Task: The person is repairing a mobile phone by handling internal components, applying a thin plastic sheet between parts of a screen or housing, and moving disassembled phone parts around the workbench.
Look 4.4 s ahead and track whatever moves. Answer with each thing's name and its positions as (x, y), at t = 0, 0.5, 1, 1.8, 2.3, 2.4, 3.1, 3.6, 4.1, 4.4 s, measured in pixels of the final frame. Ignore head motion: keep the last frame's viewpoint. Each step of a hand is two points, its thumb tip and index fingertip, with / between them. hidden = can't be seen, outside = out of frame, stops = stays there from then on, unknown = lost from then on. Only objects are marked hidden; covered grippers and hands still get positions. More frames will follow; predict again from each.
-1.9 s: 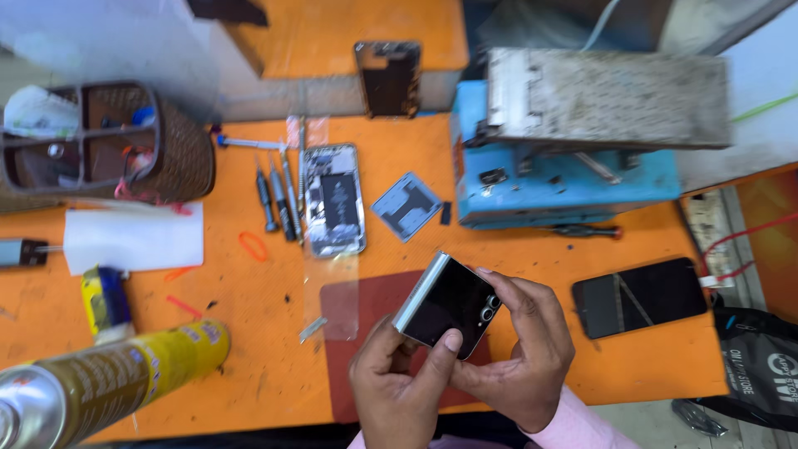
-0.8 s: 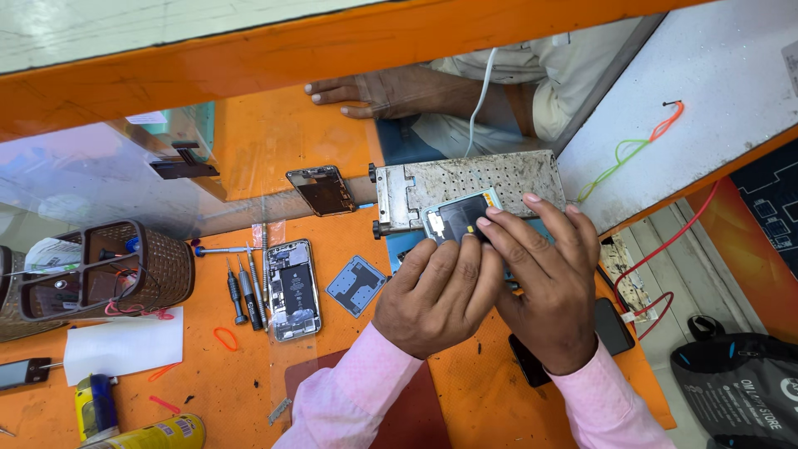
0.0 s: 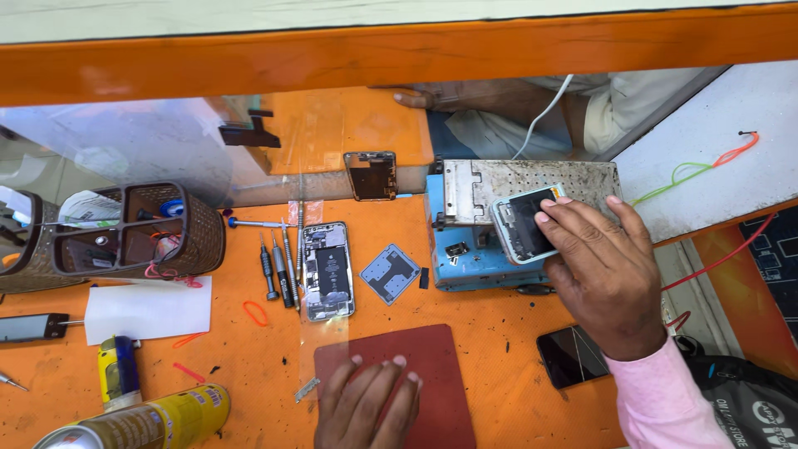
folded flip phone: (531, 224) (534, 232) (538, 232) (535, 239) (543, 240) (540, 239) (539, 243) (533, 242) (536, 241) (541, 241)
clear plastic sheet: (324, 349) (324, 349) (324, 349) (324, 349) (324, 349) (324, 349) (289, 346) stops
left hand: (415, 378)/(410, 378) (387, 415)/(385, 411) (369, 431)/(364, 424) (281, 441)/(262, 444) (309, 418)/(274, 396) (315, 408)/(275, 392) (268, 366)/(244, 348) (390, 428)/(393, 403) (385, 416)/(391, 394) (384, 415)/(391, 393)
right hand: (555, 252)/(541, 218) (559, 251)/(536, 216) (551, 250)/(536, 220) (539, 255)/(536, 239) (542, 259)/(539, 233) (541, 254)/(539, 234) (552, 265)/(539, 237) (540, 262)/(531, 230) (541, 255)/(531, 226) (547, 259)/(537, 231)

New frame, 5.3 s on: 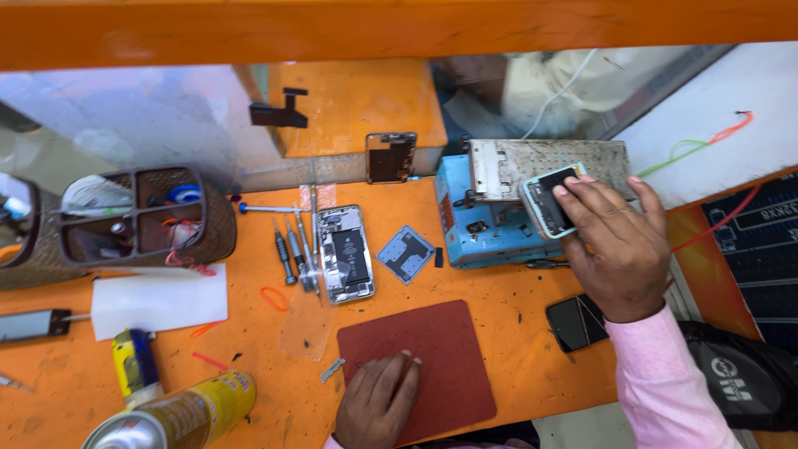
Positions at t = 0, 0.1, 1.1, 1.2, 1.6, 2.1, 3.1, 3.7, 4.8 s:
folded flip phone: (557, 201) (559, 199) (571, 193) stops
left hand: (410, 379)/(413, 359) (410, 380)/(412, 360) (406, 364)/(402, 357) stops
right hand: (573, 220)/(561, 188) (572, 218)/(562, 187) (579, 219)/(577, 181) (581, 217)/(578, 182) (579, 219)/(577, 181) stops

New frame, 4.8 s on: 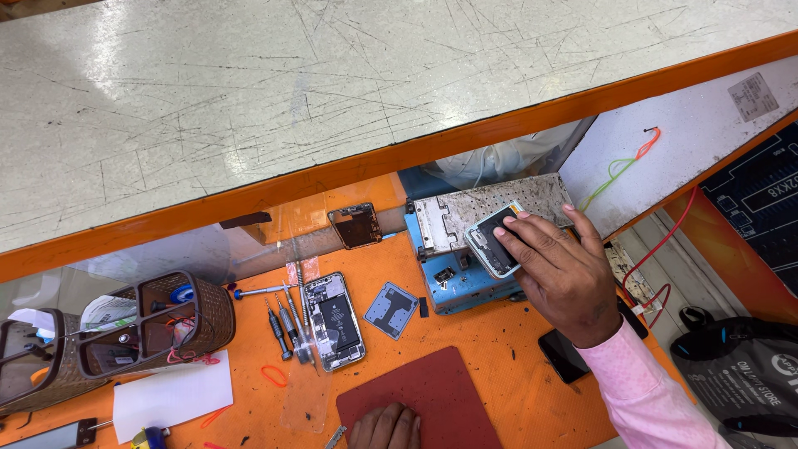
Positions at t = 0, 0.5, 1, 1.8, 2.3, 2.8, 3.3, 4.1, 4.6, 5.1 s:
folded flip phone: (501, 239) (501, 240) (500, 240) (500, 240) (500, 242) (501, 328) (440, 417) (428, 448) (426, 443) (422, 436)
small metal razor blade: (335, 437) (335, 437) (335, 437) (335, 437) (335, 437) (335, 437) (335, 437) (346, 445) (372, 437) (398, 429)
left hand: (417, 420)/(408, 411) (417, 421)/(408, 412) (417, 420)/(409, 411) (417, 420)/(409, 412) (417, 420)/(410, 413) (431, 438)/(401, 407) outside/(393, 405) outside/(339, 444) outside/(337, 436) (400, 444)/(388, 438)
right hand: (512, 261)/(498, 231) (513, 259)/(498, 231) (512, 260)/(498, 232) (513, 261)/(497, 232) (513, 260)/(497, 232) (506, 345)/(501, 318) (453, 429)/(447, 404) outside/(414, 416) outside/(416, 412) outside/(421, 410)

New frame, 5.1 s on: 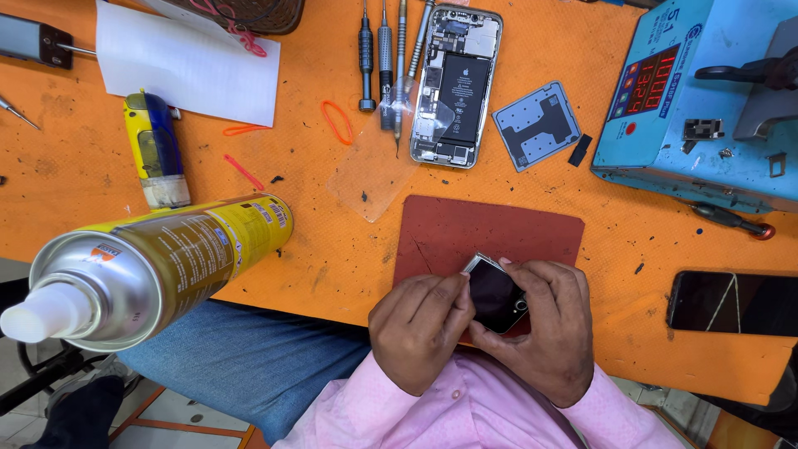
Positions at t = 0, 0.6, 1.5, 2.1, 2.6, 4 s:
folded flip phone: (494, 293) (494, 294) (484, 280) (485, 283) (491, 283) (493, 276)
small metal razor blade: (468, 268) (464, 272) (447, 288) (448, 290) (448, 290) (421, 257)
left hand: (466, 288)/(459, 277) (453, 287)/(449, 273) (441, 298)/(446, 270) (443, 301)/(448, 278) (444, 301)/(446, 276) (431, 295)/(426, 280)
right hand: (476, 318)/(507, 265) (477, 313)/(504, 264) (483, 302)/(484, 288) (483, 297)/(483, 293) (481, 298)/(491, 286) (480, 291)/(497, 281)

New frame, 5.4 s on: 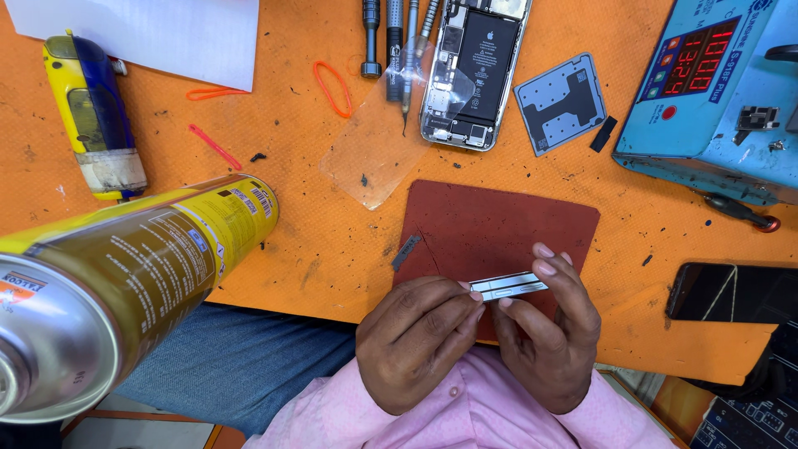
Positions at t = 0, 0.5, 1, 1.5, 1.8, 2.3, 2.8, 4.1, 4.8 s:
clear plastic sheet: (394, 132) (394, 132) (394, 132) (394, 132) (394, 132) (394, 132) (394, 132) (384, 134) (483, 397)
left hand: (478, 312)/(472, 297) (481, 314)/(473, 299) (470, 317)/(470, 300) (480, 313)/(472, 300) (476, 311)/(467, 298) (469, 305)/(462, 293) (479, 314)/(467, 302) (389, 198)/(336, 124) (473, 364)/(471, 336)

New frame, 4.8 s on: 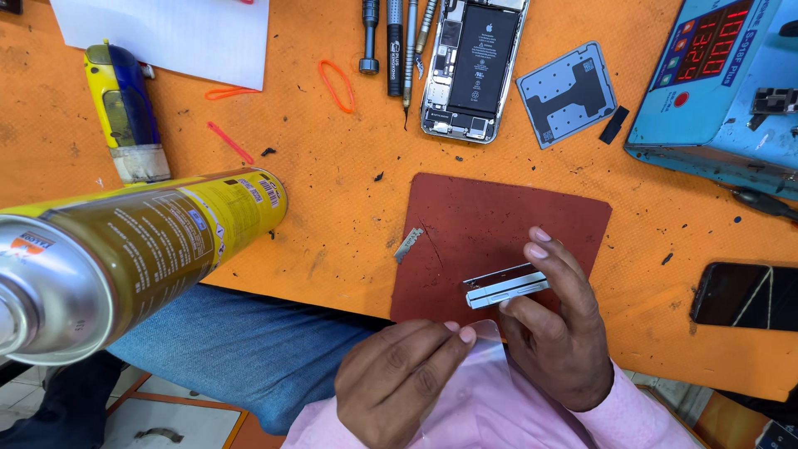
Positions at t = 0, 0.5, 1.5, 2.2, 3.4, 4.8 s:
clear plastic sheet: (464, 387) (466, 370) (463, 363) (481, 349) (479, 353) (495, 348)
left hand: (465, 356)/(461, 327) (460, 334)/(456, 310) (468, 337)/(466, 307) (473, 326)/(470, 293) (478, 325)/(475, 301) (481, 322)/(481, 302)

